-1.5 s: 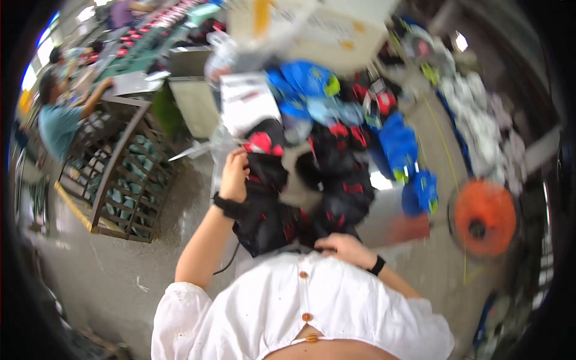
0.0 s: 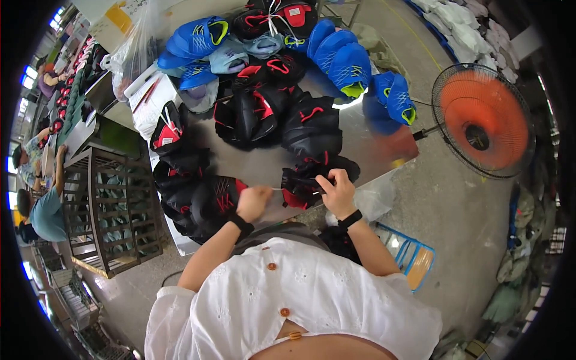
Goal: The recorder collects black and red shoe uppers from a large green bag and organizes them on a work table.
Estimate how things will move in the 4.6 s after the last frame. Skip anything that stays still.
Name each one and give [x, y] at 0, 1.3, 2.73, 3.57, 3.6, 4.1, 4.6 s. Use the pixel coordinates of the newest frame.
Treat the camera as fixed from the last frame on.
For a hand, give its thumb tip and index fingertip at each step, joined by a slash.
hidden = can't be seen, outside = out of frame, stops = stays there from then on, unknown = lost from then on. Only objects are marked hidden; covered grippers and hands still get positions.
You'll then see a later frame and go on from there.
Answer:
stack of black and red shoe uppers: [311, 139] [301, 120] [110, 244] [91, 128] [90, 122] [87, 49] [126, 43]
white tie string: [277, 190] [225, 131] stops
left hand: [266, 190]/[267, 194] [277, 105]/[263, 93] [93, 264]/[79, 251] [78, 134]/[75, 119] [77, 128]/[74, 114] [78, 51]/[79, 39] [107, 50]/[109, 43]
right hand: [324, 186]/[320, 175] [332, 138]/[329, 123] [119, 249]/[109, 226] [89, 138]/[90, 117] [87, 130]/[88, 110] [80, 57]/[87, 35] [112, 42]/[121, 37]

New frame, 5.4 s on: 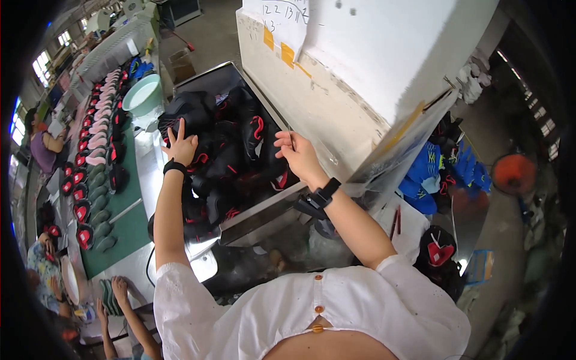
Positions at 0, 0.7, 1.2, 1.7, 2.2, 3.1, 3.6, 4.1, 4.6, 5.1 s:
stack of black and red shoe uppers: [438, 259] [438, 259] [429, 273] [423, 265] [421, 297] outside outside hidden hidden hidden
left hand: [196, 139]/[195, 136] [355, 185]/[377, 171] [426, 253]/[431, 246] [429, 258]/[428, 255] [415, 346]/[411, 343] outside unknown
right hand: [285, 146]/[279, 136] [485, 281]/[484, 277] [460, 260]/[457, 255] [448, 249]/[448, 247] [443, 237]/[440, 236] outside outside outside unknown

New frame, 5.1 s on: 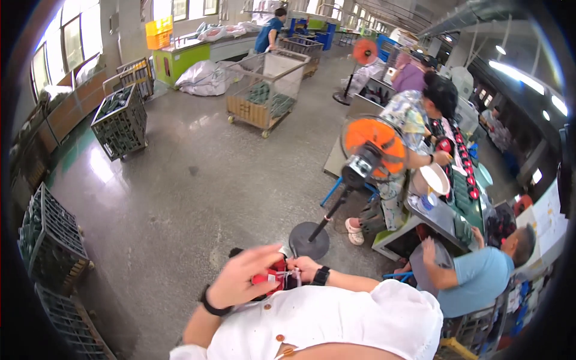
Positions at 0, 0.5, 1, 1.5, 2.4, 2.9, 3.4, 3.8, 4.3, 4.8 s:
stack of black and red shoe uppers: [268, 272] [250, 209] [259, 141] [293, 95] [370, 58] [391, 110] [390, 109] [390, 109] hidden hidden
white tie string: [286, 274] [266, 216] [274, 155] [298, 97] [369, 52] [390, 104] [406, 77] [363, 71] [317, 97] [277, 101]
small black thread snips: hidden [272, 198] [281, 143] [314, 90] [378, 55] [370, 64] [363, 73] [358, 79] [290, 89] [271, 92]
left hand: [278, 284]/[281, 258] [159, 142]/[165, 102] [237, 46]/[241, 31] [283, 55]/[288, 52] [363, 54]/[365, 56] [390, 107]/[390, 108] [403, 79]/[402, 82] [344, 69]/[345, 70] [330, 98]/[336, 103] [283, 107]/[278, 108]
right hand: [288, 260]/[288, 262] [266, 200]/[268, 201] [273, 144]/[275, 145] [308, 90]/[308, 91] [375, 53]/[374, 55] [381, 113]/[381, 115] [373, 98]/[376, 100] [358, 77]/[362, 81] [293, 90]/[291, 91] [276, 93]/[275, 96]

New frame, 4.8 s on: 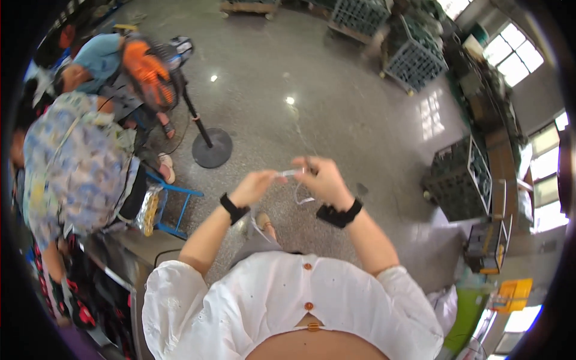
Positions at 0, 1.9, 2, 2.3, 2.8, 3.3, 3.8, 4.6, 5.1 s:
white tie string: [290, 175] [248, 3] [244, 3] [216, 3] outside outside [155, 2] [124, 11] [112, 24]
small black thread snips: [311, 166] [267, 1] [263, 4] outside outside outside hidden hidden [114, 21]
left hand: [274, 181]/[283, 179] [235, 3]/[234, 5] [230, 2]/[230, 4] [206, 5]/[208, 6] outside outside [153, 2]/[155, 4] [124, 10]/[124, 12] [111, 26]/[110, 27]
right hand: [299, 175]/[297, 164] [264, 1]/[265, 3] [260, 4]/[262, 6] outside/[225, 1] outside outside [154, 2]/[155, 2] [124, 10]/[125, 11] [112, 22]/[114, 22]

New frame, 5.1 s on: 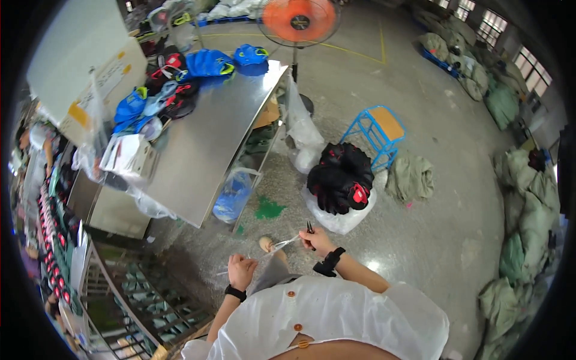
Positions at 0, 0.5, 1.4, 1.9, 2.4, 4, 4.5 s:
ring bundle of black and red shoe uppers: [340, 178] [340, 178] [340, 178] [340, 178] [343, 179] [328, 105] [303, 82]
white tie string: [281, 245] [314, 174] [300, 110] hidden hidden hidden hidden
small black thread snips: [311, 232] [347, 176] [308, 109] hidden hidden hidden hidden
left hand: [255, 264]/[252, 258] [237, 172]/[236, 164] [234, 148]/[215, 137] [232, 150]/[214, 139] [224, 145]/[210, 129] [245, 134]/[236, 122] [286, 107]/[268, 96]
right hand: [302, 232]/[303, 237] [337, 174]/[339, 173] [305, 108]/[304, 108] [303, 115]/[303, 112] [350, 177]/[355, 173] [348, 81]/[343, 71] [337, 27]/[324, 20]

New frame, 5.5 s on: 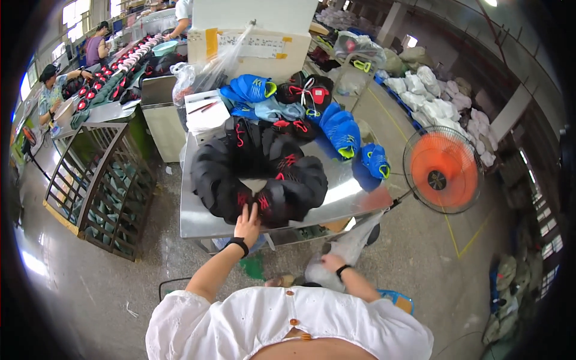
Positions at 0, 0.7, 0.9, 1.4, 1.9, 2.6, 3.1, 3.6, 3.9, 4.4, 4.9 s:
ring bundle of black and red shoe uppers: [256, 173] [253, 174] [255, 171] [259, 160] [254, 157] [259, 158] [253, 155] [248, 154] [247, 154] [246, 153] [251, 154]
white tie string: hidden hidden hidden hidden [264, 106] [264, 106] [265, 108] [255, 109] [253, 109] [251, 110] [259, 113]
left hand: [257, 225]/[258, 217] [217, 216]/[225, 209] [214, 225]/[223, 215] [242, 158]/[244, 143] [235, 156]/[235, 139] [250, 153]/[250, 133] [259, 146]/[256, 150] [238, 143]/[237, 147] [242, 146]/[245, 147] [245, 153]/[246, 151] [236, 152]/[243, 141]
right hand: [321, 260]/[321, 259] [295, 211]/[286, 203] [304, 216]/[293, 209] [272, 149]/[265, 144] [276, 136]/[273, 132] [285, 151]/[282, 145] [267, 143]/[266, 135] [266, 149]/[264, 145] [255, 148]/[256, 145] [252, 152]/[256, 151] [267, 158]/[270, 154]

